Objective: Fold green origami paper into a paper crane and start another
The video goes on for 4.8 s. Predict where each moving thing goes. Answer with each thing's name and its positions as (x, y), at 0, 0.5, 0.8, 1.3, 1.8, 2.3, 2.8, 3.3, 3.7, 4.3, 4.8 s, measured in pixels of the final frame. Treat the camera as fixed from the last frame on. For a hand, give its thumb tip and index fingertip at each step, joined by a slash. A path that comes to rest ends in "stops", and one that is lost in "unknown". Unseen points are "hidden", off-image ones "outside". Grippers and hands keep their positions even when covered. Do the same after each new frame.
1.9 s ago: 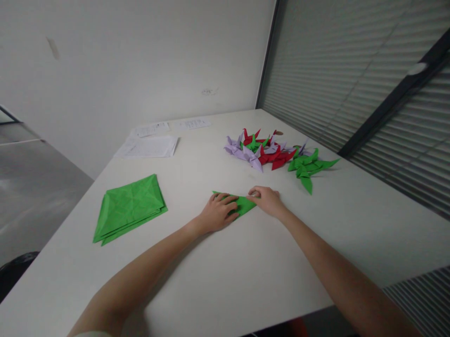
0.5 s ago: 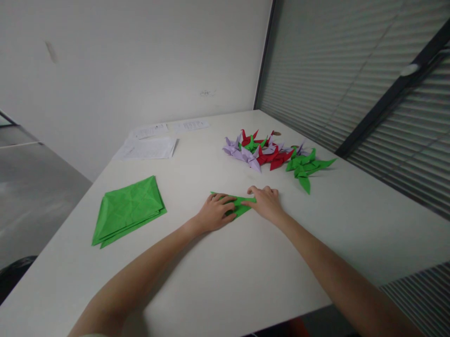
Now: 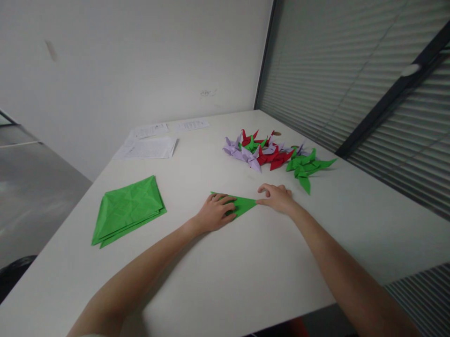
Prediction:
green origami paper: (236, 204) (237, 204) (237, 204) (237, 204) (237, 203) (237, 204) (239, 205) (225, 193) (223, 205) (230, 211) (236, 215)
left hand: (236, 216)/(236, 212) (237, 216)/(237, 212) (237, 216)/(237, 211) (236, 217)/(236, 212) (237, 216)/(241, 206) (236, 217)/(240, 199) (236, 216)/(234, 192) (214, 185)/(228, 187) (208, 186)/(224, 189) (216, 186)/(228, 191) (229, 195)/(233, 193)
right hand: (257, 200)/(260, 194) (247, 196)/(250, 187) (241, 208)/(245, 187) (264, 199)/(265, 182) (238, 211)/(236, 215) (256, 198)/(254, 203) (243, 205)/(243, 199) (235, 204)/(238, 204) (230, 215)/(229, 211) (239, 204)/(235, 198) (246, 202)/(237, 200)

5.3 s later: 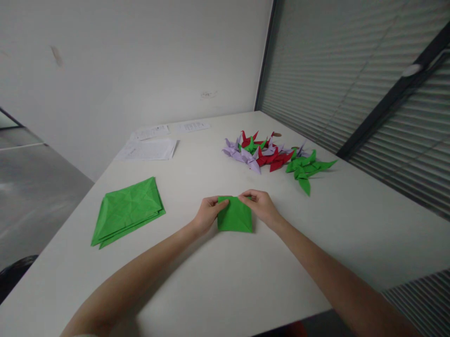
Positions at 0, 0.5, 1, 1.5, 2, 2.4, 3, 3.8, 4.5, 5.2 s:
green origami paper: (235, 214) (238, 212) (237, 202) (235, 210) (240, 208) (240, 205) (233, 201) (231, 193) (232, 194) (233, 200)
left hand: (230, 200)/(233, 201) (232, 202)/(235, 208) (226, 208)/(234, 204) (231, 216)/(235, 210) (221, 212)/(233, 205) (234, 222)/(234, 205) (229, 219)/(236, 211) (235, 224)/(236, 209) (234, 224)/(233, 212) (228, 212)/(229, 204)
right hand: (238, 196)/(239, 197) (241, 192)/(244, 196) (250, 187)/(247, 196) (231, 211)/(237, 217) (237, 210)/(239, 211) (236, 220)/(237, 215) (238, 209)/(231, 212) (245, 204)/(241, 202) (246, 202)/(245, 199) (241, 207)/(241, 206)

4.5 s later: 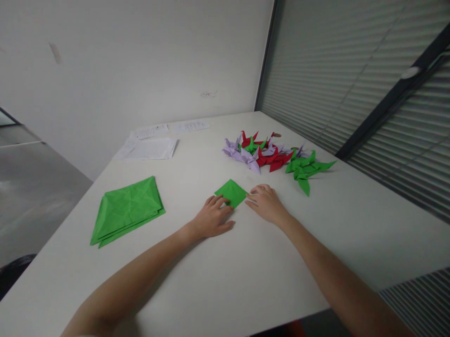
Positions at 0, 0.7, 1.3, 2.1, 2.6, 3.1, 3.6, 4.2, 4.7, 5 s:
green origami paper: (231, 194) (233, 200) (232, 204) (230, 203) (236, 205) (239, 207) stops
left hand: (234, 224)/(233, 211) (228, 211)/(229, 204) (234, 219)/(234, 211) (230, 214)/(229, 216) (237, 231)/(238, 220) (240, 243)/(243, 228) (228, 231)/(238, 231) (229, 227)/(238, 232) (229, 229)/(239, 230) (231, 232)/(239, 232)
right hand: (246, 201)/(244, 199) (240, 207)/(240, 206) (240, 211)/(232, 211) (242, 215)/(235, 215) (245, 202)/(245, 207) (243, 201)/(243, 205) stops

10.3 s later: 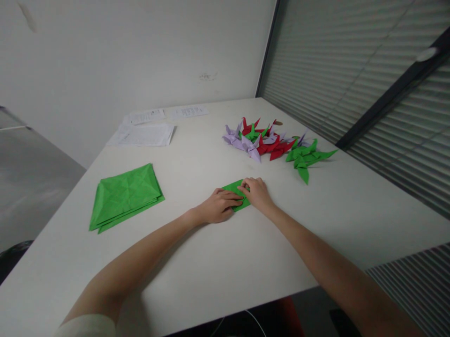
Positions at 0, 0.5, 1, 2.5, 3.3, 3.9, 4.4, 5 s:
left hand: (231, 209)/(245, 206) (232, 210)/(245, 206) (232, 210)/(245, 206) (232, 210)/(246, 205) (233, 210)/(245, 205) (238, 210)/(236, 206) (246, 221)/(237, 208) (242, 219)/(239, 208)
right hand: (239, 186)/(241, 189) (241, 185)/(246, 188) (243, 187)/(249, 190) (245, 196)/(247, 187) (248, 191)/(250, 175) (255, 193)/(248, 200) (242, 188)/(243, 181) (244, 188)/(246, 187)

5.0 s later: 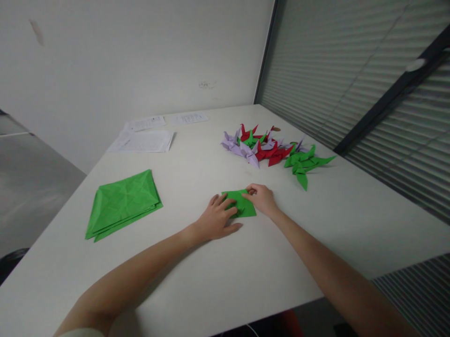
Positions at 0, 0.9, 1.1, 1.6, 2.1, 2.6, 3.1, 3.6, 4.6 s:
left hand: (241, 227)/(238, 215) (240, 225)/(236, 209) (240, 224)/(236, 209) (239, 222)/(235, 208) (241, 225)/(238, 206) (237, 216)/(235, 199) (219, 200)/(221, 198) (223, 197)/(224, 187) (224, 193)/(221, 194)
right hand: (243, 195)/(245, 193) (243, 199)/(233, 200) (243, 201)/(231, 201) (243, 200)/(232, 200) (241, 196)/(237, 195) (241, 197)/(233, 195) (237, 201)/(227, 202) (238, 197)/(230, 197) (238, 195)/(230, 195)

